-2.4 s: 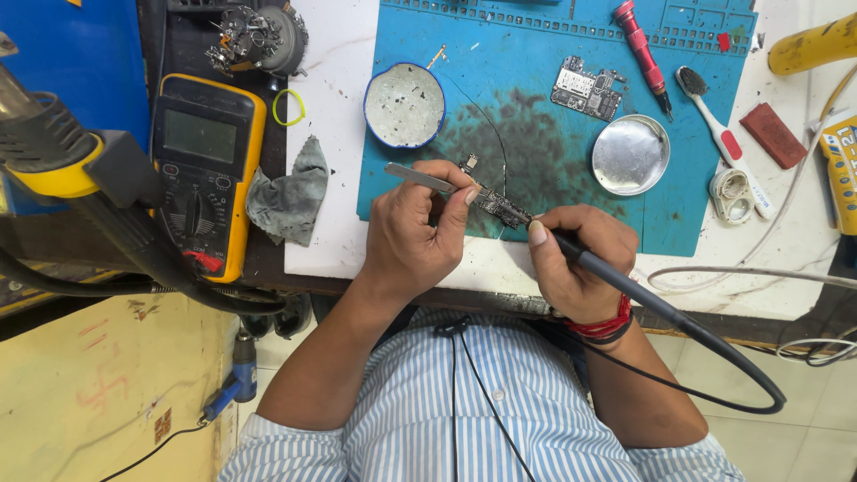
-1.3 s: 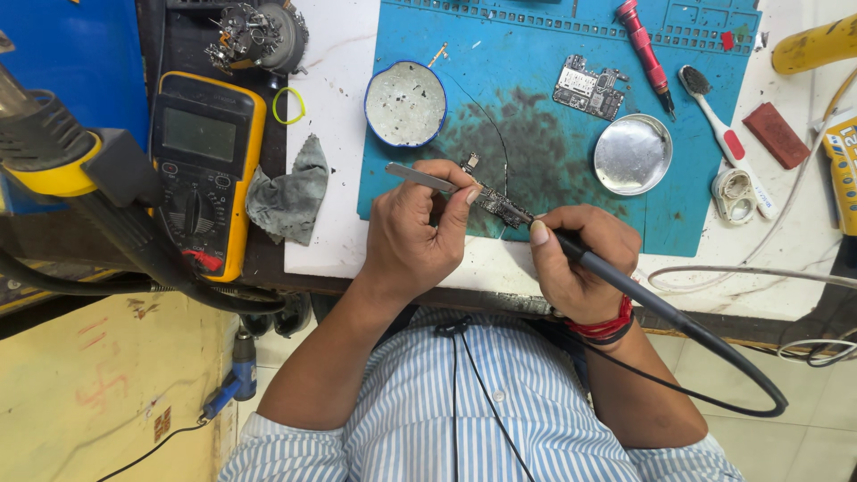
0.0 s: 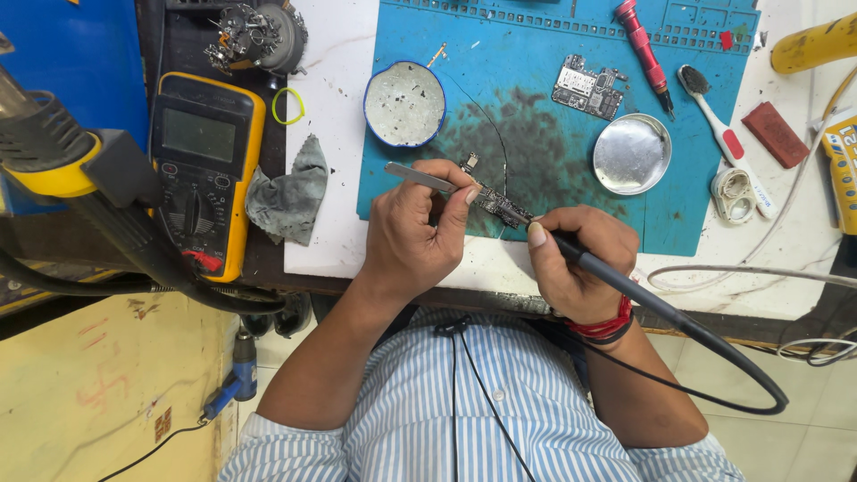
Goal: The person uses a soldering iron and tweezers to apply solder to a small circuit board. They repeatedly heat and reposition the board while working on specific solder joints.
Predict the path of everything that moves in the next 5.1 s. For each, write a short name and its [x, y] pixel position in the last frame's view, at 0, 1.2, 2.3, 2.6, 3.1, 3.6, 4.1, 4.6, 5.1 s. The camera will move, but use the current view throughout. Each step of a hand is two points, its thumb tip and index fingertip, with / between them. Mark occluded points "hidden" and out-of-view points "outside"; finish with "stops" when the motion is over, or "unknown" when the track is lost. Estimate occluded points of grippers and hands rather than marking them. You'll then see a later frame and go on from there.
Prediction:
metal tweezers: [435, 183] [345, 156] [322, 142] [419, 192] [441, 199] [440, 200] [436, 195] stops
dark corded soldering iron: [591, 262] [598, 244] [581, 239] [582, 240] [603, 251] [596, 253] stops
left hand: [473, 187]/[462, 182] [388, 144]/[375, 133] [366, 128]/[352, 123] [461, 193]/[449, 184] [476, 198]/[468, 193] [479, 200]/[469, 195] [477, 194]/[466, 187] stops
right hand: [537, 224]/[545, 225] [558, 198]/[559, 198] [542, 202]/[553, 189] [540, 209]/[561, 190] [559, 216]/[559, 220] [542, 217]/[547, 223] stops

